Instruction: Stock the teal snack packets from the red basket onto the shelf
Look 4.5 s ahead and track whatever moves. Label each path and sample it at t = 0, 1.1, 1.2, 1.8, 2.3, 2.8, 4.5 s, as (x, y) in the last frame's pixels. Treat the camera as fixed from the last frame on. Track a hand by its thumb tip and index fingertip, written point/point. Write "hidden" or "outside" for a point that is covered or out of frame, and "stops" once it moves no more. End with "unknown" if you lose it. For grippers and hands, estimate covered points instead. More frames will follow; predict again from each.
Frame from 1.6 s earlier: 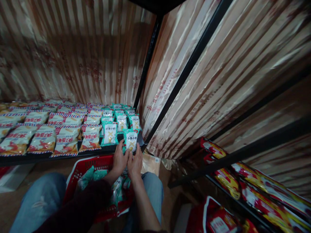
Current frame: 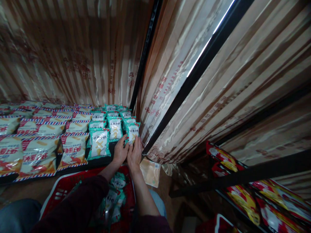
left hand: (128, 143)/(128, 136) (126, 142)/(125, 135) (125, 144)/(124, 136) (115, 171)/(121, 166) (86, 210)/(90, 208) unknown
right hand: (133, 144)/(137, 136) (132, 145)/(135, 136) (131, 148)/(135, 138) (120, 173)/(117, 164) (104, 200)/(102, 195) (98, 206)/(96, 205) (103, 198)/(99, 199)

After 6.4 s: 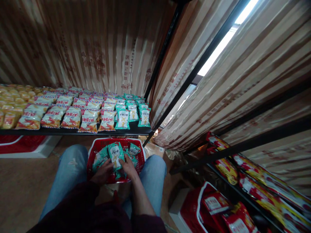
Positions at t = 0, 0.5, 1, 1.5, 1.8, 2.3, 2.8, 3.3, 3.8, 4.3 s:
teal snack packet: (116, 156) (118, 155) (123, 149) (129, 144) (132, 139) (137, 131) (143, 123) (147, 120) stops
left hand: (115, 163)/(114, 158) (116, 158)/(115, 158) (122, 152)/(119, 151) (128, 149)/(126, 148) (131, 144)/(129, 143) (136, 135)/(135, 134) (141, 128)/(141, 127) (145, 124)/(144, 124) (145, 123)/(144, 121) (145, 124)/(145, 125)
right hand: (121, 159)/(119, 156) (125, 155)/(123, 152) (130, 153)/(129, 149) (132, 152)/(130, 146) (130, 151)/(131, 143) (134, 144)/(137, 135) (139, 135)/(143, 126) (142, 130)/(147, 123) (145, 130)/(149, 123) (145, 128)/(148, 122)

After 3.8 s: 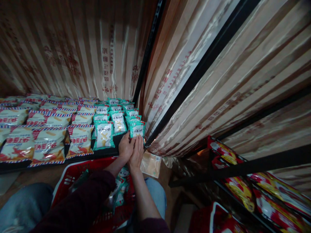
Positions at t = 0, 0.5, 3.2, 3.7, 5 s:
teal snack packet: hidden hidden (98, 183) (98, 192) (96, 193)
left hand: (133, 138)/(132, 134) (134, 138)/(133, 138) (92, 195)/(91, 184) (95, 214)/(97, 192) (89, 202)/(86, 200)
right hand: (133, 146)/(138, 136) (133, 145)/(137, 135) (95, 187)/(94, 186) (101, 188)/(101, 185) (97, 192)/(99, 187)

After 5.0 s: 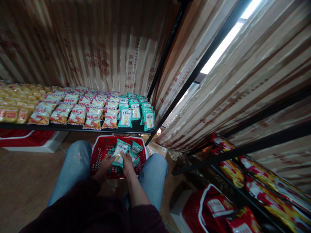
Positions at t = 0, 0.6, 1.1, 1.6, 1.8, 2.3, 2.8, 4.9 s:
teal snack packet: (121, 153) (115, 152) (115, 152) (118, 153) (117, 151) (111, 155) (110, 154) (129, 142)
left hand: (116, 156)/(114, 155) (115, 153)/(113, 152) (116, 153)/(114, 153) (115, 156)/(112, 153) (117, 156)/(115, 153) (116, 154)/(114, 153) (113, 154)/(113, 153) (130, 146)/(127, 144)
right hand: (122, 151)/(122, 151) (119, 152)/(118, 151) (119, 152)/(118, 152) (121, 153)/(121, 152) (120, 153)/(121, 151) (119, 155)/(116, 152) (118, 156)/(116, 154) (134, 149)/(134, 145)

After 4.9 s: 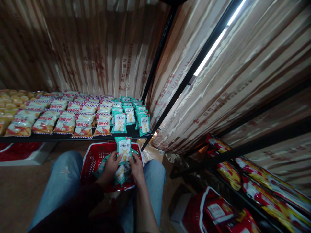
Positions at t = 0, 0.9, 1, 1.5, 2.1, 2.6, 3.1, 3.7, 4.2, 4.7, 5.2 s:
teal snack packet: (123, 150) (140, 134) (141, 133) (143, 131) (145, 127) (146, 127) stops
left hand: (124, 154)/(121, 152) (140, 138)/(137, 133) (140, 137)/(137, 132) (142, 135)/(138, 130) (143, 132)/(139, 127) stops
right hand: (129, 157)/(129, 152) (143, 144)/(146, 140) (144, 144)/(146, 139) (144, 143)/(148, 137) (143, 142)/(148, 134) (142, 142)/(148, 135) (142, 139)/(149, 133) (142, 138)/(148, 131) stops

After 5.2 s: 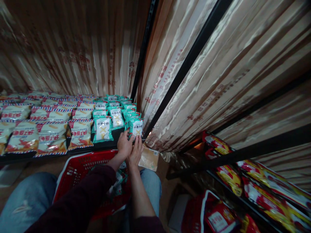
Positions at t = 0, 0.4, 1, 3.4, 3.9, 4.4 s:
teal snack packet: hidden hidden hidden (85, 191) (92, 184) (91, 181)
left hand: (132, 136)/(130, 131) (121, 147)/(125, 145) (91, 189)/(94, 187) (78, 184)/(83, 182) (78, 184)/(82, 182) (84, 188)/(87, 181)
right hand: (132, 146)/(137, 136) (133, 151)/(132, 143) (108, 179)/(110, 179) (84, 197)/(90, 185) (93, 187)/(95, 181) (90, 190)/(97, 176)

